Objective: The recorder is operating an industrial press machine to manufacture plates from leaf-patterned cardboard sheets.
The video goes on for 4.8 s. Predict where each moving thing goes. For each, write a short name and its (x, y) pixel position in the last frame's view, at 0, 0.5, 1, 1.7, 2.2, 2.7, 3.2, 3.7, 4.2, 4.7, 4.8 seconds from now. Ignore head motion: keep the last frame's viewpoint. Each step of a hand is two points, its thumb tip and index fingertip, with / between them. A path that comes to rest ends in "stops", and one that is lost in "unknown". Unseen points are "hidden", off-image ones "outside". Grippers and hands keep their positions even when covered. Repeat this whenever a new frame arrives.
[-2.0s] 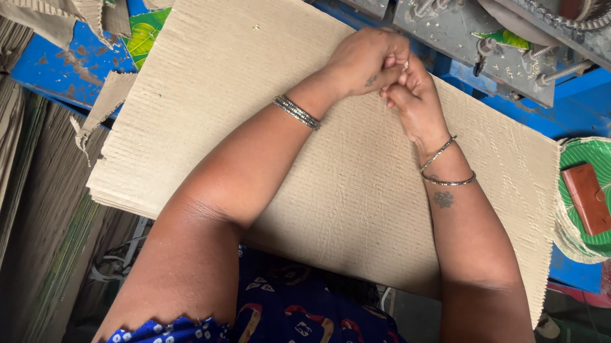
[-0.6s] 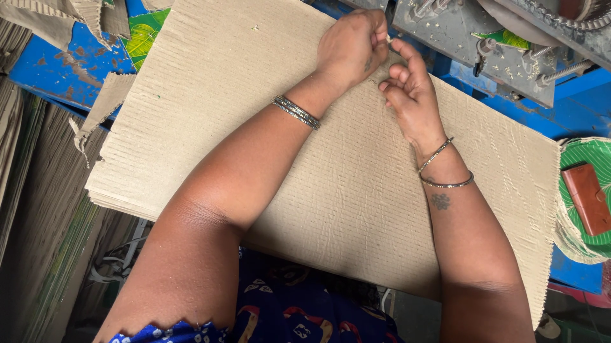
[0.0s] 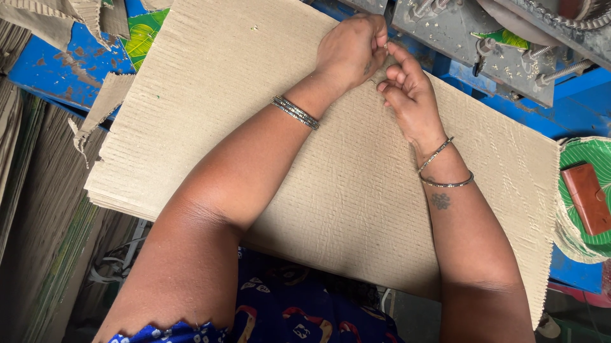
left hand: (380, 51)/(376, 41) (386, 55)/(378, 47) (377, 48)/(377, 42) (384, 49)/(376, 42) (383, 48)/(376, 41) (383, 49)/(377, 40) (381, 48)/(378, 41) (378, 47)/(379, 40) (388, 51)/(385, 42) (407, 67)/(403, 64) (402, 68)/(404, 62)
right hand: (384, 90)/(389, 46) (385, 84)/(389, 51) (385, 87)/(391, 47) (384, 85)/(388, 46) (382, 85)/(388, 44) (382, 86)/(388, 46) (382, 85)/(388, 45) (382, 86)/(387, 45) (380, 84)/(388, 44) (385, 83)/(386, 68) (387, 84)/(387, 67)

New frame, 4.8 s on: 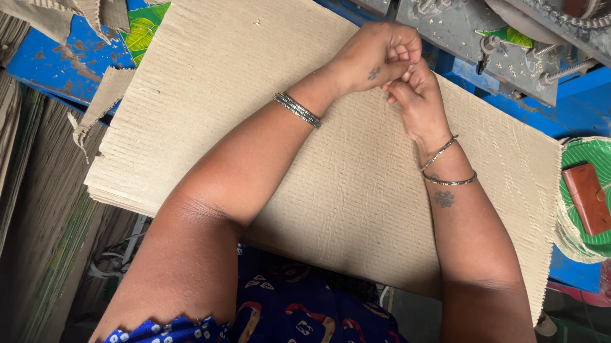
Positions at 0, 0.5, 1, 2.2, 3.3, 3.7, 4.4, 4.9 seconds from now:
left hand: (406, 66)/(409, 60) (401, 58)/(398, 52) (401, 67)/(397, 55) (398, 68)/(395, 55) (399, 71)/(396, 62) (395, 58)/(391, 49) (391, 37)/(383, 28) (391, 24)/(383, 27)
right hand: (390, 82)/(391, 66) (389, 82)/(388, 54) (388, 84)/(388, 60) (383, 85)/(386, 56) (384, 82)/(386, 55) (384, 80)/(390, 42) stops

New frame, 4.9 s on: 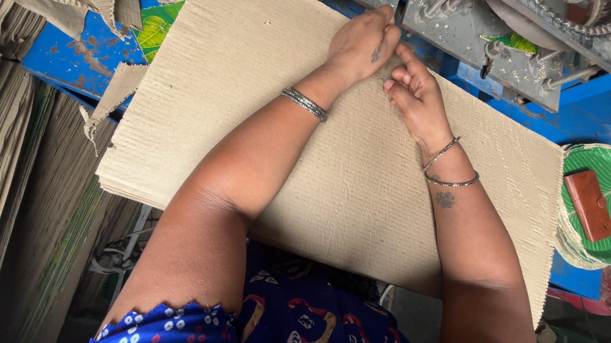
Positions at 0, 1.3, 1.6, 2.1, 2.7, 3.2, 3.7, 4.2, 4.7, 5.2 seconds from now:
left hand: (394, 28)/(385, 31) (392, 45)/(393, 35) (388, 44)/(393, 35) (389, 30)/(391, 25) (398, 31)/(392, 34) (395, 38)/(390, 42) (394, 35)/(387, 37) (390, 24)/(389, 21) (382, 62)/(384, 66) (386, 46)/(398, 44)
right hand: (387, 84)/(395, 46) (386, 85)/(395, 44) (386, 85)/(395, 45) (397, 80)/(406, 41) (408, 87)/(396, 91) (412, 84)/(398, 72) (411, 83)/(395, 62) (403, 85)/(394, 51) (413, 81)/(402, 77) (412, 77)/(407, 44)

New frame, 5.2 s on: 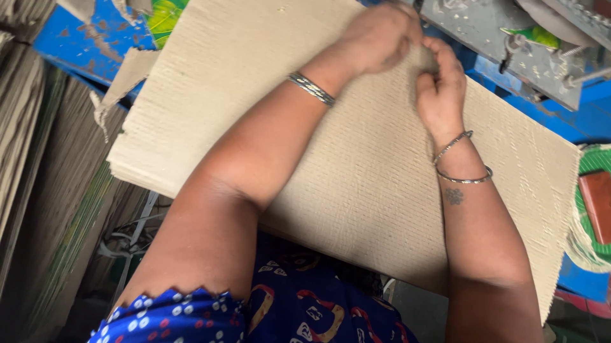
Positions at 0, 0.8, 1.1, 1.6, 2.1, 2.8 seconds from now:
leaf-patterned cardboard sheet with brown back: (356, 133) (356, 133) (356, 133) (382, 150) (391, 162) (456, 178)
left hand: (404, 42)/(417, 41) (404, 54)/(417, 39) outside (172, 106)/(161, 95) (144, 97)/(137, 110) (140, 135)/(137, 111)
right hand: (429, 75)/(426, 40) (408, 58)/(421, 24) (469, 123)/(486, 90) (533, 259)/(542, 266) (517, 269)/(520, 279) (544, 260)/(548, 267)

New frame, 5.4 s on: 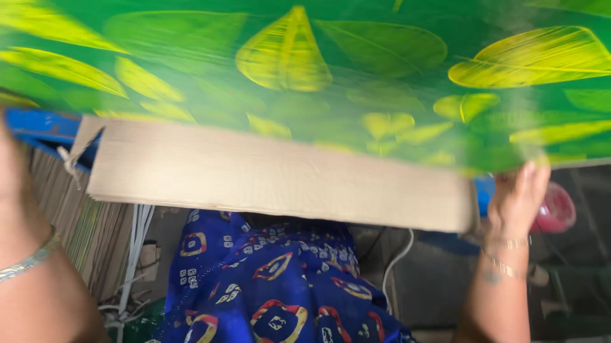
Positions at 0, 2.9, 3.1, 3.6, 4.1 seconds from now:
leaf-patterned cardboard sheet with brown back: (296, 67) outside outside outside outside
left hand: outside/(16, 79) (129, 21)/(123, 26) (133, 141)/(128, 141) (91, 190)/(85, 185) (18, 214)/(11, 206)
right hand: (530, 163)/(533, 145) (579, 30)/(570, 22) (585, 39)/(577, 32) (593, 25)/(579, 21) (576, 32)/(570, 24)

